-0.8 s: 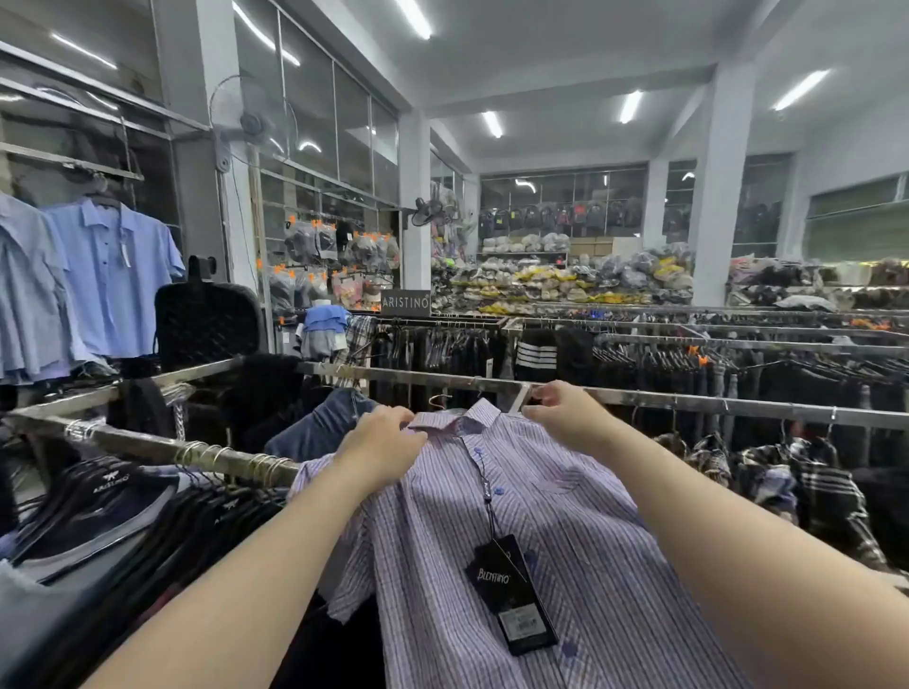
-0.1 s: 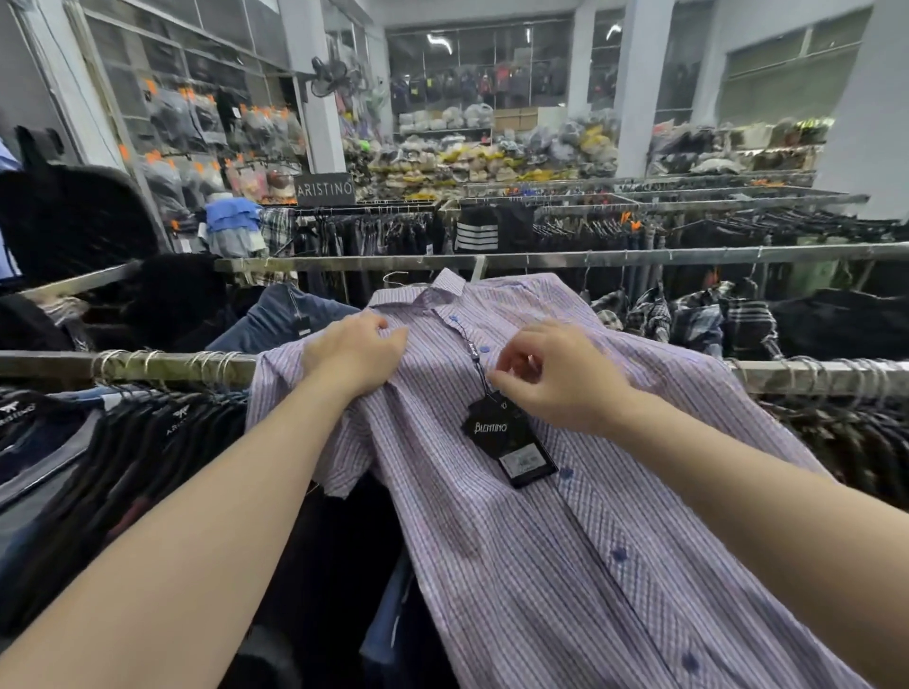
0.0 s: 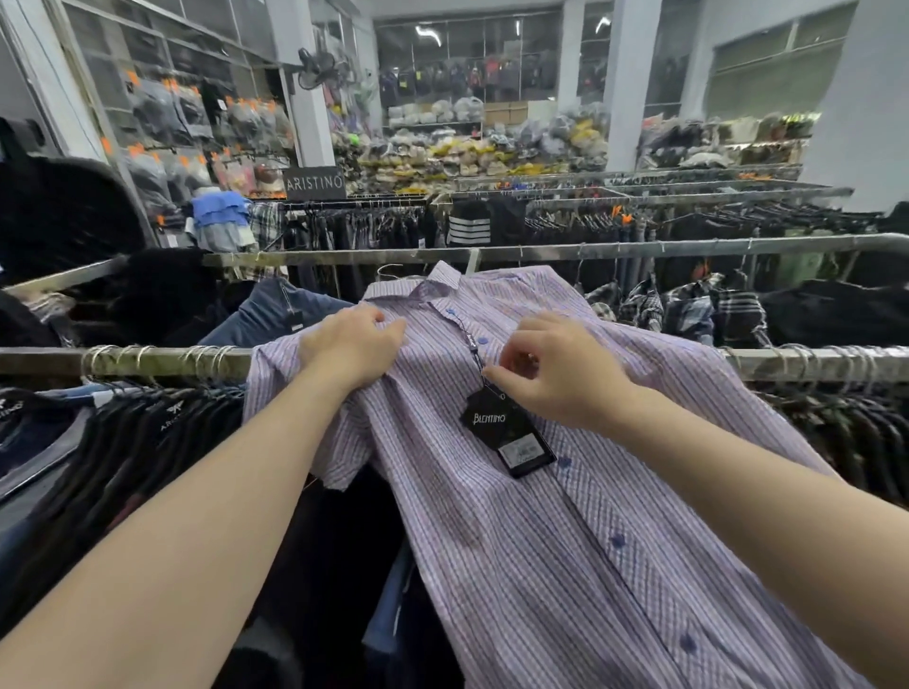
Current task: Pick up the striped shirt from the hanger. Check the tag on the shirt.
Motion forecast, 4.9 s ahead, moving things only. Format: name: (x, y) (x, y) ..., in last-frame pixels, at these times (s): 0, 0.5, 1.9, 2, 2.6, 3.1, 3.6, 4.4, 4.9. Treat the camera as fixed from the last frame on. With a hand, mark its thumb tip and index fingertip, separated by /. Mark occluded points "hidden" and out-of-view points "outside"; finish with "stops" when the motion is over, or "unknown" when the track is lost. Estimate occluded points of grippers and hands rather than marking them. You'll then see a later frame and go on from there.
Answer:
purple striped shirt on hanger: (554, 455) (554, 461) (573, 460) (573, 460) (573, 460) (504, 411) (496, 396) (512, 372) (526, 381)
black price tag: (507, 432) (503, 431) (504, 429) (501, 434) (498, 436) (482, 450) (477, 460) (488, 455) (493, 484)
left hand: (399, 316)/(384, 321) (402, 313)/(383, 316) (497, 456)/(512, 448) (493, 461)/(506, 452) (439, 382)/(440, 416) (370, 289)/(358, 318) (364, 296)/(344, 318) (355, 185)/(336, 204) (280, 65)/(256, 81)
right hand: (488, 370)/(512, 377) (493, 408)/(499, 380) (528, 426)/(525, 374) (526, 433)/(520, 380) (509, 332)/(504, 348) (469, 284)/(470, 296) (476, 284)/(470, 266) (505, 204)/(505, 178) (510, 124)/(508, 99)

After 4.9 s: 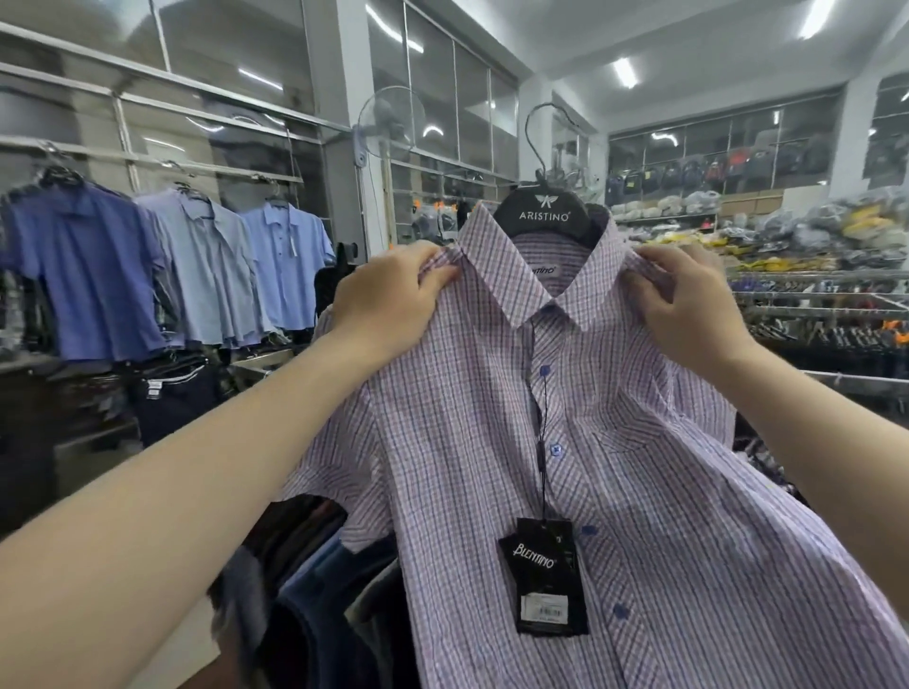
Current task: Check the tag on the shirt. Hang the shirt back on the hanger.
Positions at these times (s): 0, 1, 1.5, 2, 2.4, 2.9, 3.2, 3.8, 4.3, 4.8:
right hand: (628, 277)/(635, 254) (82, 325)/(93, 280) unknown

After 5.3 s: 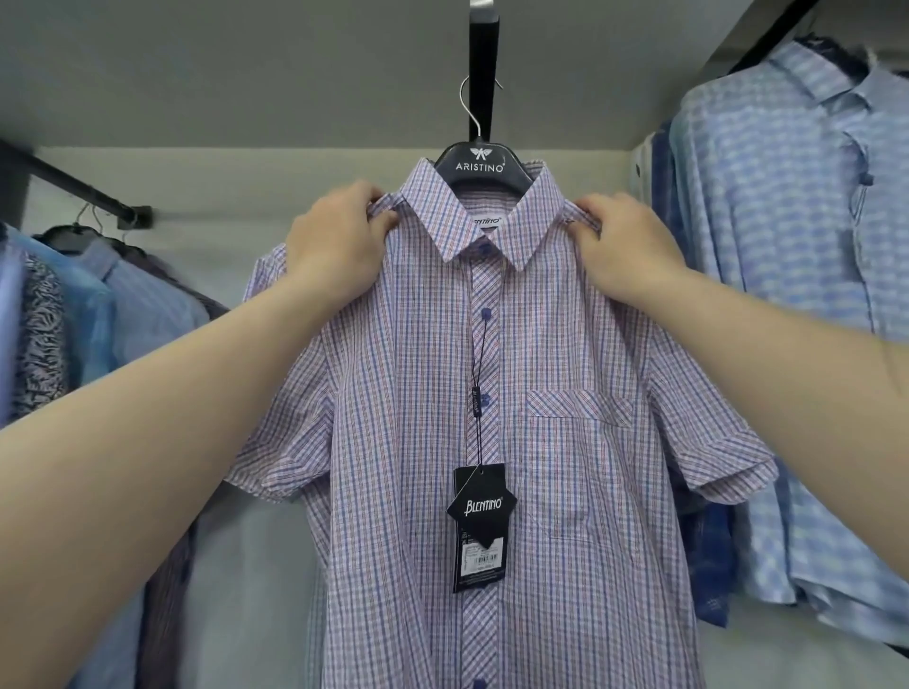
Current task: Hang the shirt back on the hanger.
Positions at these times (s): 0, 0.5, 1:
purple striped shirt on hanger: (497, 440) (491, 450) (488, 472)
left hand: (392, 204)/(379, 199) (390, 210)/(380, 194) (388, 229)/(376, 191)
right hand: (571, 216)/(568, 211) (579, 229)/(582, 206) (592, 240)/(600, 205)

